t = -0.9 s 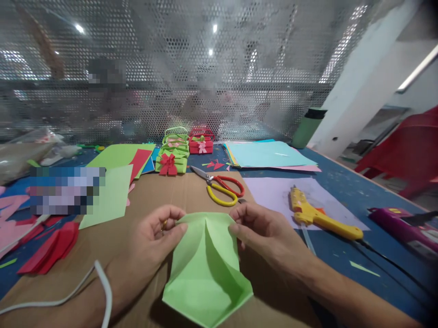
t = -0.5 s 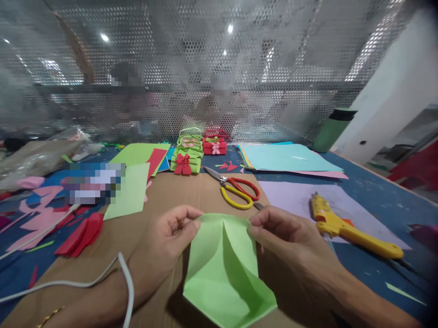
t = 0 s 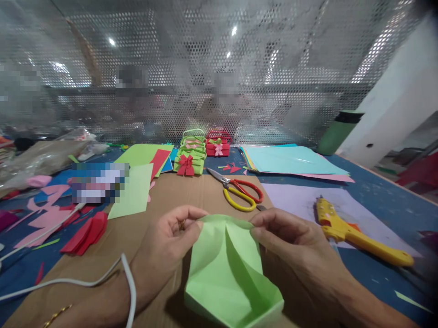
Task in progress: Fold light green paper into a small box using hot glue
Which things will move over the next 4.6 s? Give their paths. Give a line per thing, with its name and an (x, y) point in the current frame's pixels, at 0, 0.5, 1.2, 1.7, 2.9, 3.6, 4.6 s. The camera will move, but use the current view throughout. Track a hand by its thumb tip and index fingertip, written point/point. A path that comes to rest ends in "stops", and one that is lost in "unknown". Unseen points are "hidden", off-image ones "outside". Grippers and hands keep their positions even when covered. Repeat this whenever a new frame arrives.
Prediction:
light green folded paper box: (230, 272) (232, 275) (234, 278) (227, 277) (229, 294) (234, 311) (249, 292)
left hand: (209, 223)/(208, 219) (209, 225)/(209, 223) (210, 228)/(206, 235) (216, 226)/(209, 213) (228, 244)/(224, 263) (233, 257)/(231, 276) (225, 236)/(214, 265)
right hand: (250, 227)/(250, 231) (249, 226)/(252, 230) (252, 231)/(252, 237) (256, 236)/(253, 248) (247, 240)/(242, 240) (236, 256)/(245, 273) (250, 238)/(261, 257)

